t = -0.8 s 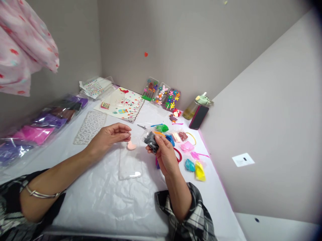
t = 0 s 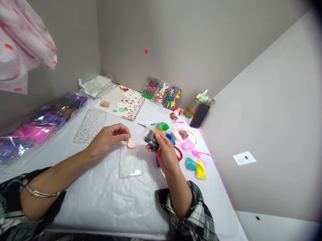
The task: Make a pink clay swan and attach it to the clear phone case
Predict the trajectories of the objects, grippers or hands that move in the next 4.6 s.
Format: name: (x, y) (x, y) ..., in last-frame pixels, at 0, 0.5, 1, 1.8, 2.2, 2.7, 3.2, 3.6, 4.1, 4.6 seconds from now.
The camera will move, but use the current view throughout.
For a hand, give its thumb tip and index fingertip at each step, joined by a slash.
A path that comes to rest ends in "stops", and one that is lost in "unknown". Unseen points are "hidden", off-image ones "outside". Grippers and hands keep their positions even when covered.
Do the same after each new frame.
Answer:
left hand: (133, 136)/(128, 136) (132, 135)/(131, 136) (132, 138)/(133, 140) (131, 139)/(133, 141) (130, 139)/(133, 142) (129, 139)/(131, 142) (124, 138)/(131, 142) (123, 138)/(129, 142) (123, 138)/(128, 142) (125, 137)/(129, 137)

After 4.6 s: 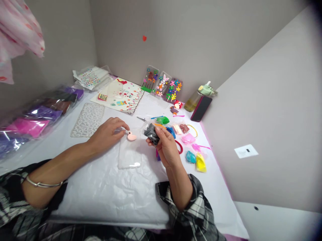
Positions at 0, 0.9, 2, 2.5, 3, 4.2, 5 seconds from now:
bag of black clay: (151, 133) (147, 159) stops
clear phone case with pink clay swan: (130, 149) (124, 142) (127, 149) (127, 149) (127, 149) (127, 150) (126, 141)
left hand: (124, 131)/(128, 131) (127, 125)/(127, 115) (128, 127)/(129, 127) (127, 126)/(128, 128) (127, 126)/(127, 126) (125, 123)/(129, 129) (109, 118)/(110, 127)
right hand: (154, 125)/(151, 130) (145, 137)/(146, 128) (134, 142)/(133, 133) (132, 142)/(131, 133) (134, 141)/(133, 133) (133, 140)/(133, 132) (213, 141)/(213, 143)

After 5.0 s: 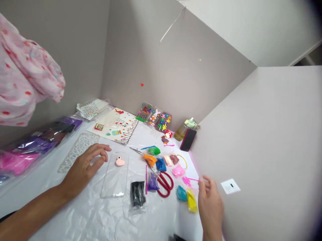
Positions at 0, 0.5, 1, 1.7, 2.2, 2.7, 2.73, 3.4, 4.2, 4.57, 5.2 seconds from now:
bag of orange clay: (150, 160) (150, 160) (146, 158) (134, 166) (134, 166) (139, 161) (140, 160) (148, 153) stops
small orange clay piece (beak): hidden hidden hidden hidden hidden (119, 159) (119, 158) (120, 160) (122, 161) (126, 171) (126, 174)
left hand: (105, 153)/(103, 162) (109, 163)/(116, 168) (127, 157)/(126, 159) (126, 167)/(127, 167) (125, 168)/(127, 169) (121, 158)/(117, 164) (121, 155)/(117, 162) (116, 149)/(115, 160) (124, 160)/(124, 163) (126, 171)/(125, 177) (128, 172)/(122, 180)
right hand: (199, 176)/(200, 177) (197, 183)/(195, 181) (150, 161)/(145, 153) (136, 167)/(133, 162) (134, 167)/(131, 166) (139, 163)/(136, 162) (140, 162)/(138, 161) (142, 164)/(136, 161) (132, 169)/(131, 165) (128, 170)/(125, 167) (131, 175)/(127, 179)

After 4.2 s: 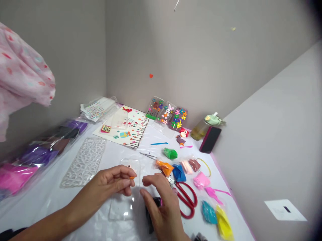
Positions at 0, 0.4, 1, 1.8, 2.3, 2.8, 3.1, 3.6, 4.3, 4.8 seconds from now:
bag of orange clay: (165, 167) (165, 167) (165, 167) (165, 167) (163, 167) (142, 183) (144, 182) (165, 167) stops
small orange clay piece (beak): (132, 177) (137, 193) (137, 197) (136, 193) (137, 187) (132, 182) (131, 179) (128, 174) (125, 168) hidden
left hand: (133, 177)/(134, 178) (137, 192)/(136, 199) (139, 195)/(133, 203) (134, 195)/(139, 201) (135, 185)/(136, 190) (131, 180)/(133, 184) (128, 186)/(140, 184) (125, 169)/(126, 171) (123, 164)/(124, 167) (122, 162)/(122, 165)
right hand: (145, 188)/(143, 184) (140, 193)/(136, 189) (143, 198)/(139, 205) (134, 189)/(132, 201) (165, 170)/(164, 161) (145, 189)/(143, 173) (148, 186)/(147, 174) (168, 172)/(167, 159) (149, 183)/(145, 170) (138, 193)/(136, 171)

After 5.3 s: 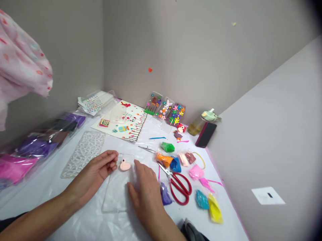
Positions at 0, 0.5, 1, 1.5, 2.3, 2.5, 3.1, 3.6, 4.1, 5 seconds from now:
clear phone case with pink clay swan: (119, 183) (125, 182) (150, 195) hidden hidden hidden hidden hidden hidden hidden
small orange clay piece (beak): hidden hidden hidden hidden (174, 178) (169, 180) (169, 181) (168, 184) (165, 180) (165, 181)
left hand: (120, 156)/(118, 154) (120, 154)/(119, 153) (122, 151)/(121, 152) (179, 162)/(157, 165) (171, 179)/(176, 182) (165, 176)/(169, 184) (161, 171)/(169, 180) (161, 174)/(167, 183) (160, 174)/(164, 179) (154, 171)/(164, 180)
right hand: (133, 185)/(133, 162) (130, 182)/(136, 159) (157, 184)/(158, 170) (167, 205)/(167, 185) (173, 216)/(170, 194) (174, 217)/(171, 194) (174, 219)/(170, 195) (173, 219)/(170, 196) stops

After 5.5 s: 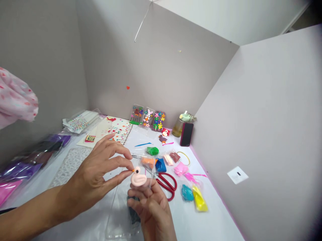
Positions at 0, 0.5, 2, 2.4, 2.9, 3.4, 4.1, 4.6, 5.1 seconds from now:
clear phone case with pink clay swan: (130, 196) (138, 192) (139, 195) (131, 197) stops
small orange clay piece (beak): (134, 170) (138, 172) (134, 183) (131, 175) stops
left hand: (124, 165)/(132, 171) (125, 168)/(127, 170) (121, 178)/(115, 182) (120, 169)/(127, 176) (118, 169)/(130, 177) (119, 170)/(130, 178) (119, 169)/(129, 177) stops
right hand: (140, 201)/(141, 187) (144, 196)/(146, 187) (143, 205)/(142, 200) (136, 205)/(140, 193) (133, 205)/(138, 193) stops

